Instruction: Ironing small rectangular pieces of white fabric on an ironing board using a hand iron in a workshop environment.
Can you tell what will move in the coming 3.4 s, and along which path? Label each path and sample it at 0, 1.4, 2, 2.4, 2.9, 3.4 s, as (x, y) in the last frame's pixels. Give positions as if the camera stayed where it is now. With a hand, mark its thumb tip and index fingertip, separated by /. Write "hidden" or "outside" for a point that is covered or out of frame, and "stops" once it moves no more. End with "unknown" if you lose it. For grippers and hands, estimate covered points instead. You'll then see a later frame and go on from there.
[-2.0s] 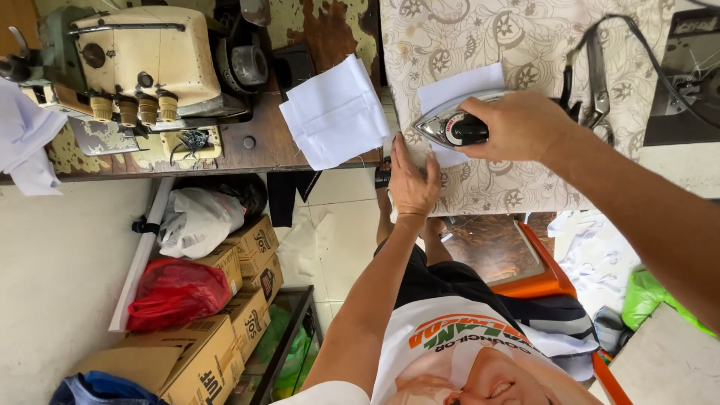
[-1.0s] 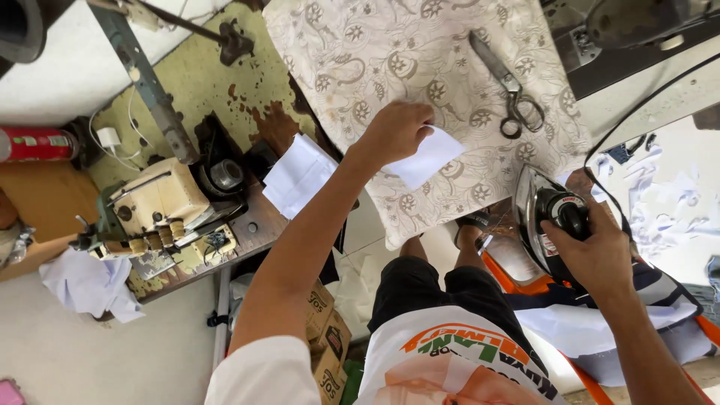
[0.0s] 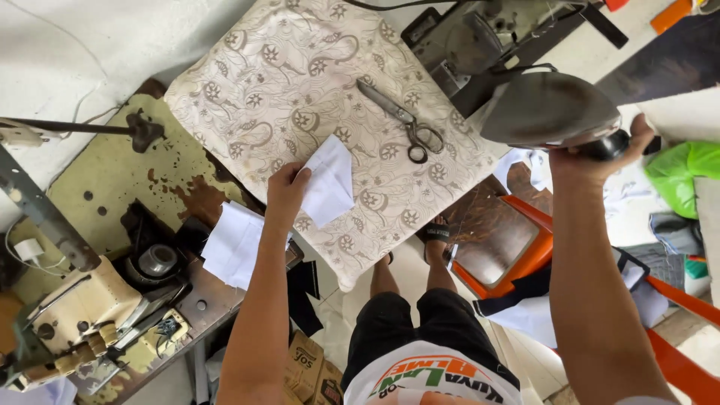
black and chrome iron: (557, 115) (540, 141) stops
small white fabric piece: (326, 182) (401, 325) (426, 279) (429, 283) (421, 289) (401, 299)
left hand: (307, 171)/(312, 170) (369, 341)/(365, 333) (413, 321)/(406, 287) (415, 333)/(417, 296) (403, 319)/(411, 296) (387, 296)/(400, 278)
right hand: (643, 116)/(597, 95) (422, 319)/(416, 301) (427, 312)/(419, 294) (435, 306)/(424, 288) (410, 316)/(403, 298) (408, 287)/(403, 278)

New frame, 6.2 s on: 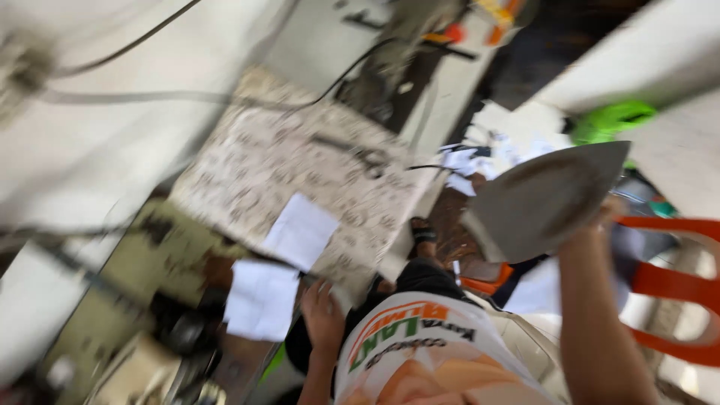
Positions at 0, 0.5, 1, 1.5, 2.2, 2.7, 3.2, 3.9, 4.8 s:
black and chrome iron: hidden (502, 191) (438, 151) (434, 156) (433, 176) (445, 154) (435, 177) (541, 215) (533, 159)
left hand: (328, 297)/(330, 286) (356, 258)/(357, 246) (472, 167)/(467, 151) (478, 190)/(469, 186) (478, 197)/(473, 195) (489, 183)/(485, 180) (471, 209)/(471, 202) (435, 233)/(438, 216) (333, 259)/(327, 251)

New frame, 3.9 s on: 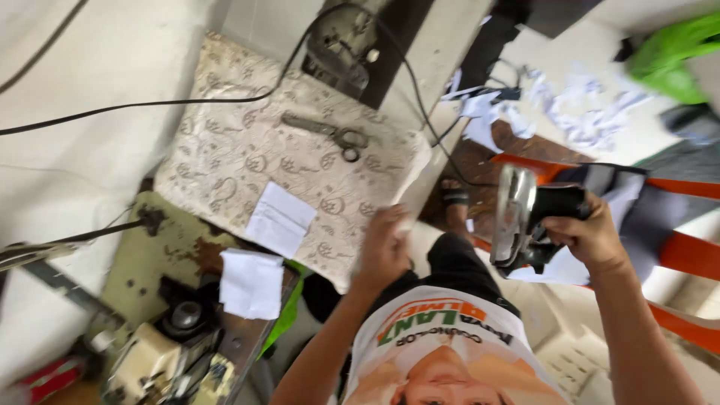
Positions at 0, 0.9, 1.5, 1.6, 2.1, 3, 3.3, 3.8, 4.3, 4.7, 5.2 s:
black and chrome iron: (529, 217) (550, 126) (390, 198) (390, 193) (328, 189) (335, 190) (314, 172) (309, 169) (330, 189) (306, 169) (340, 186)
small white fabric piece: (280, 219) (280, 219) (291, 204) (284, 192) (270, 194) (262, 194) (260, 208) (248, 210) (240, 201) (237, 212) (241, 200)
left hand: (405, 233)/(409, 214) (311, 249)/(304, 241) (273, 192)/(271, 193) (266, 180)/(267, 181) (250, 190)/(252, 188) (250, 190)/(247, 186) (251, 189)/(247, 187) (244, 190)/(242, 193) (244, 191)/(242, 193) (244, 191)/(242, 194) (250, 189)/(247, 189)
right hand: (547, 220)/(550, 207) (516, 151)/(513, 116) (330, 225)/(336, 192) (325, 217)/(333, 185) (269, 213)/(276, 183) (277, 211)/(290, 185) (252, 189)/(263, 166) (241, 187)/(255, 165) (266, 207)/(278, 181) (241, 188)/(253, 167) (281, 205)/(295, 179)

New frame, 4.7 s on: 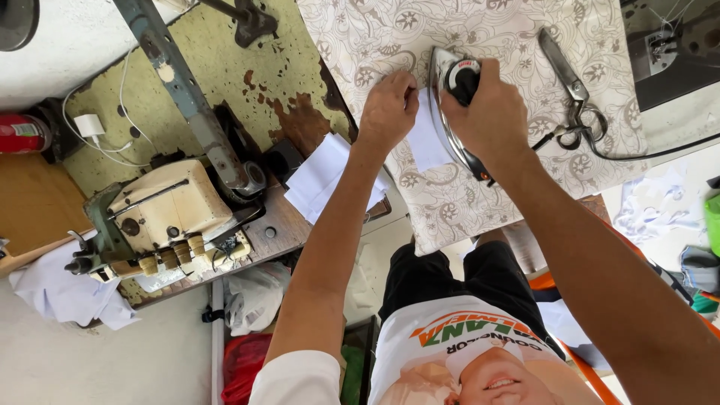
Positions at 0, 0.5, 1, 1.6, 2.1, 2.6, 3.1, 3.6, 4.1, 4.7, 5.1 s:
black and chrome iron: (461, 106) (475, 149) (506, 124) (427, 120) (434, 145) (572, 215) outside (684, 116) (684, 116) hidden hidden
small white fabric piece: (429, 129) (439, 117) (441, 123) (459, 116) (459, 116) (480, 130) (486, 127) (479, 128) (486, 121) (475, 99) (471, 101)
left hand: (412, 92)/(412, 95) (414, 92)/(413, 90) (411, 94)/(410, 95) (363, 109)/(362, 95) (361, 129)/(362, 116) (444, 113)/(445, 91) (440, 87)/(441, 84) (437, 93)/(433, 91) (460, 78)/(465, 71) (459, 72)/(473, 66) (464, 69)/(470, 68)
right hand: (445, 99)/(479, 83) (461, 149)/(494, 129) (493, 117)/(523, 96) (402, 122)/(433, 96) (423, 170)/(446, 140) (584, 223)/(614, 203) outside outside (547, 198)/(552, 185) (484, 128)/(498, 125) (486, 124)/(495, 124)

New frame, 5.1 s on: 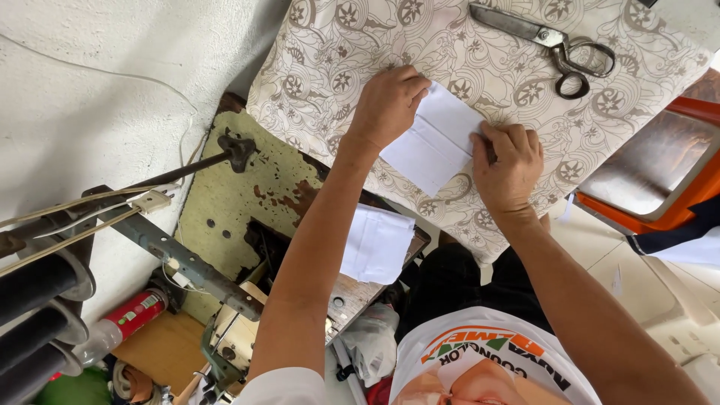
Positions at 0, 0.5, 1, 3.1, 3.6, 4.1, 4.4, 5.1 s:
black and chrome iron: hidden hidden hidden hidden (521, 158) (517, 146) (513, 144) (464, 105)
small white fabric piece: (431, 138) (437, 146) (437, 144) (451, 140) (440, 135) (441, 128) (441, 129) (435, 145)
left hand: (424, 91)/(429, 86) (417, 92)/(420, 96) (423, 91)/(419, 91) (436, 83)/(432, 86) (429, 82)/(424, 87) (427, 86)/(426, 88) (428, 85)/(425, 85) (406, 116)/(404, 108)
right hand: (474, 130)/(483, 124) (479, 132)/(482, 134) (486, 138)/(489, 140) unknown

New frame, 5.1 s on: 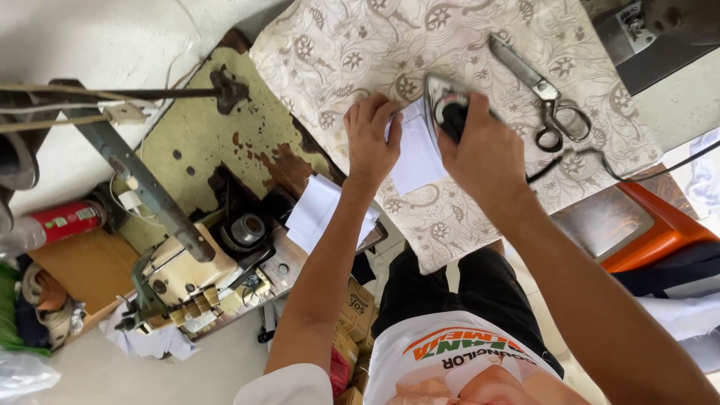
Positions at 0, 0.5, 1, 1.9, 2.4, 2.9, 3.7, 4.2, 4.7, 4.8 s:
black and chrome iron: (454, 121) (482, 175) (481, 157) (704, 200) (700, 83) stops
small white fabric piece: (416, 149) (417, 146) (416, 144) (431, 138) (420, 141) (423, 139) (420, 138) (408, 139) stops
left hand: (400, 113)/(400, 105) (406, 105)/(407, 101) (392, 118)/(392, 117) (426, 108)/(422, 107) (384, 170)/(376, 167) (381, 157)/(361, 147) (372, 152)/(372, 155) (421, 188)/(407, 180) (420, 182)/(413, 180) (416, 181)/(413, 181)
right hand: (440, 133)/(471, 106) (468, 187)/(499, 161) (465, 175)/(494, 154) (707, 233)/outside unknown

